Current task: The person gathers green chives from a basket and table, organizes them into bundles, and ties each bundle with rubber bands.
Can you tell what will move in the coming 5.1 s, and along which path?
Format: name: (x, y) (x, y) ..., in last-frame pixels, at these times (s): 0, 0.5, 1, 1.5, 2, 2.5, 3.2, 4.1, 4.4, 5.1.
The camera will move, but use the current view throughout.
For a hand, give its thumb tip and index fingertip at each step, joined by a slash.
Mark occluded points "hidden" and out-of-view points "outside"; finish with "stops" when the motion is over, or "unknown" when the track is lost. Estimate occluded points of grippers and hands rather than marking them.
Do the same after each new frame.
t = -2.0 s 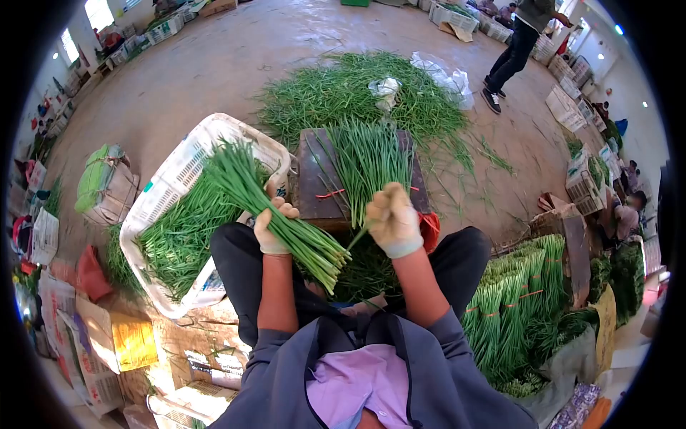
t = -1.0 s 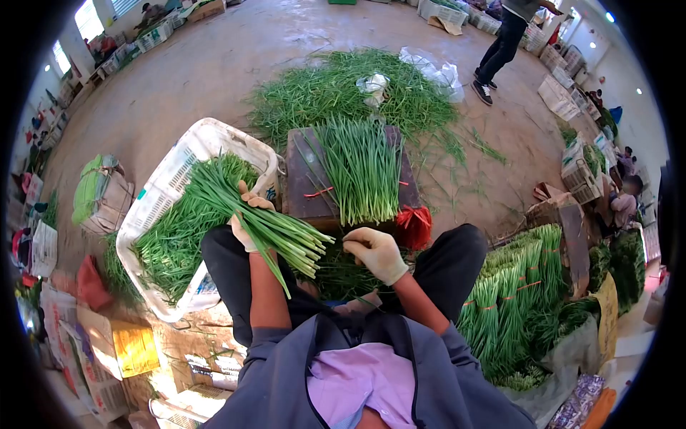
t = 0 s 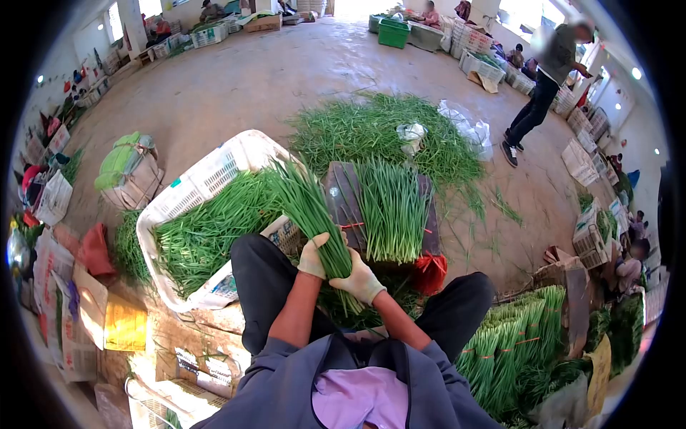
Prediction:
handful of green chives: (318, 231) (353, 228) (335, 231) (339, 230) (333, 223) (317, 222) (304, 228) (385, 201) hidden hidden
left hand: (324, 233)/(335, 221) (338, 235)/(353, 229) (347, 248)/(349, 225) (356, 256)/(359, 239) (352, 244)/(352, 226) (339, 234)/(335, 226) (313, 223)/(312, 219) (395, 207)/(372, 193) (404, 192)/(377, 182) (347, 238)/(341, 233)
right hand: (330, 283)/(349, 247) (349, 271)/(347, 254) (355, 257)/(360, 245) (344, 226)/(345, 221) (353, 222)/(351, 219) (335, 266)/(336, 253) (388, 304)/(389, 285) (431, 256)/(434, 253) (413, 229)/(438, 226) (396, 237)/(423, 227)

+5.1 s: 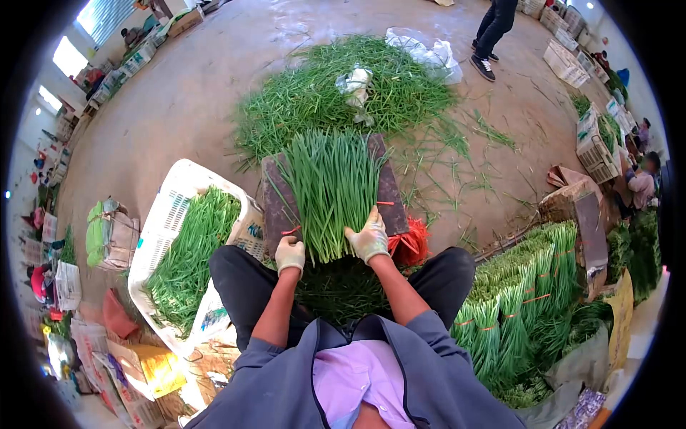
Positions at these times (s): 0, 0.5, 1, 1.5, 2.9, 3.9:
left hand: (299, 243)/(292, 238) (316, 220)/(305, 228) (347, 204)/(310, 206) (345, 222)/(310, 212) (338, 236)/(303, 204) (333, 203)/(302, 195)
right hand: (346, 230)/(378, 207) (345, 231)/(376, 207) (350, 221)/(366, 207) (335, 233)/(350, 213) (324, 211)/(329, 207) (324, 216)/(326, 212)

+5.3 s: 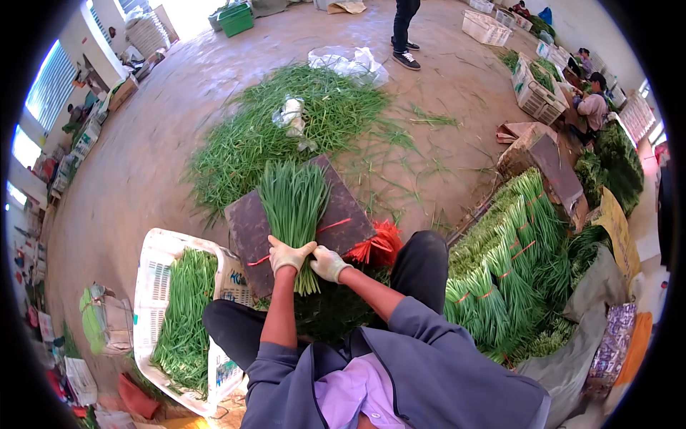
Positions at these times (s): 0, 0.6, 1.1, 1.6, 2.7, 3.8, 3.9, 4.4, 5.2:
large bundle of green chives: (295, 223) (298, 223) (300, 229) (305, 228) (305, 228) (308, 224) stops
red tie band: (333, 225) (336, 226) (308, 257) (294, 249) (295, 245) (284, 247) (283, 245) (298, 247) (302, 248)
left hand: (314, 246)/(266, 236) (312, 247)/(266, 237) (315, 251)/(271, 236) (271, 249)/(264, 249) (273, 245)/(273, 247) (287, 251)/(287, 247) (285, 250)/(286, 246) stops
right hand: (309, 260)/(313, 253) (334, 224)/(332, 223) (317, 251)/(317, 248) (304, 254)/(306, 251) (303, 252)/(306, 249) (292, 250)/(297, 249) (292, 249)/(296, 249) (299, 251)/(303, 249) (290, 253)/(292, 251)

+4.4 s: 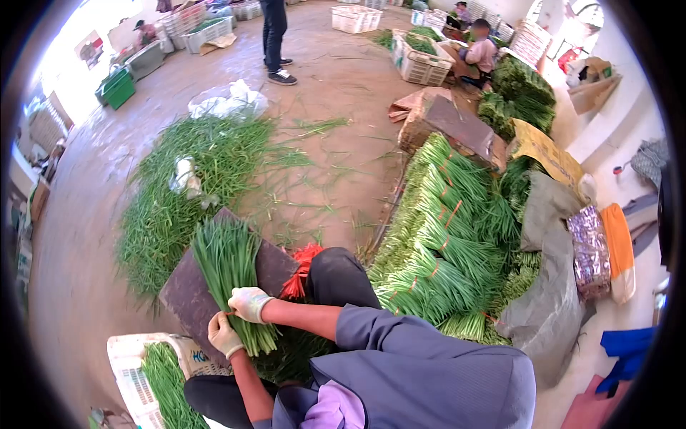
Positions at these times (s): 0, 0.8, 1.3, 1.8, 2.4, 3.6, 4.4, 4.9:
large bundle of green chives: (235, 282) (232, 283) (226, 286) (218, 299) (154, 265) (206, 279) (213, 287) (210, 289)
red tie band: (228, 313) (225, 315) (221, 311) (224, 310) (206, 318) hidden (217, 297) (215, 299)
left hand: (220, 313)/(222, 313) (220, 314)/(220, 314) (251, 321)/(216, 319) (226, 327)/(236, 315) (222, 324)/(207, 301) (255, 319)/(241, 305) (230, 321)/(233, 315) (231, 320)/(233, 314)
right hand: (235, 312)/(239, 309) (228, 318)/(229, 315) (225, 317)/(230, 318) (230, 306)/(231, 304) (214, 330)/(197, 270) (253, 329)/(235, 309) (248, 299)/(251, 297) (245, 340)/(247, 346)

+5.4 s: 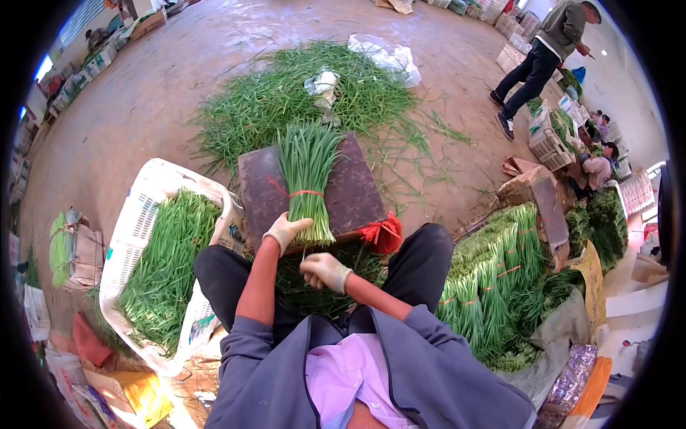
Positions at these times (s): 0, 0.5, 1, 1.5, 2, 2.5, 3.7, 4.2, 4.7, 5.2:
left hand: (309, 220)/(308, 214) (307, 219)/(304, 215) (305, 218)/(301, 214) (313, 225)/(305, 215) (311, 216)/(306, 212) (291, 198)/(305, 204) (313, 227)/(306, 206) (315, 227)/(304, 204) (313, 210)/(298, 205) (319, 213)/(296, 206)
right hand: (302, 267)/(303, 273) (345, 290)/(350, 281) (333, 306)/(333, 304) (300, 209)/(310, 201) (313, 261)/(312, 259) (315, 232)/(317, 224) (324, 227)/(326, 223) (321, 218)/(330, 219) (330, 212)/(338, 215) (331, 196)/(313, 200)

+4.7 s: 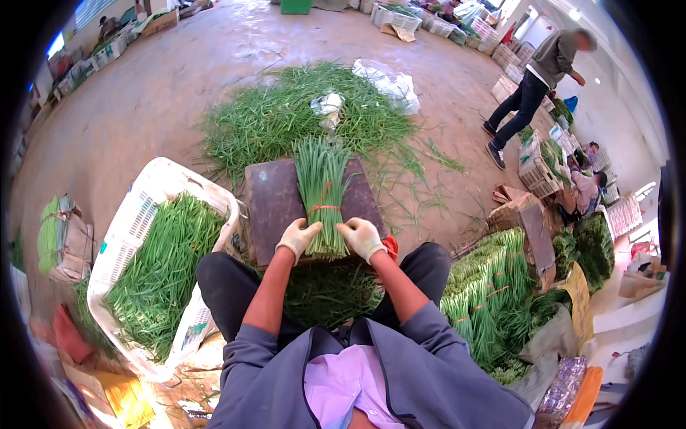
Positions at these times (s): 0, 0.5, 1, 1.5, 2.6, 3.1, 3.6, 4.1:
red tie band: (325, 208) (316, 206) (330, 217) (312, 224) hidden (314, 225) stops
left hand: (320, 224)/(303, 219) (323, 228)/(299, 220) (335, 253)/(310, 220) (316, 259)/(289, 225) unknown
right hand: (337, 226)/(344, 231) (337, 213)/(318, 215) (323, 224)/(318, 221) (334, 231)/(337, 230) (347, 183)/(346, 188) (366, 179)/(363, 177) (341, 193)/(339, 195) (403, 160)/(403, 163)

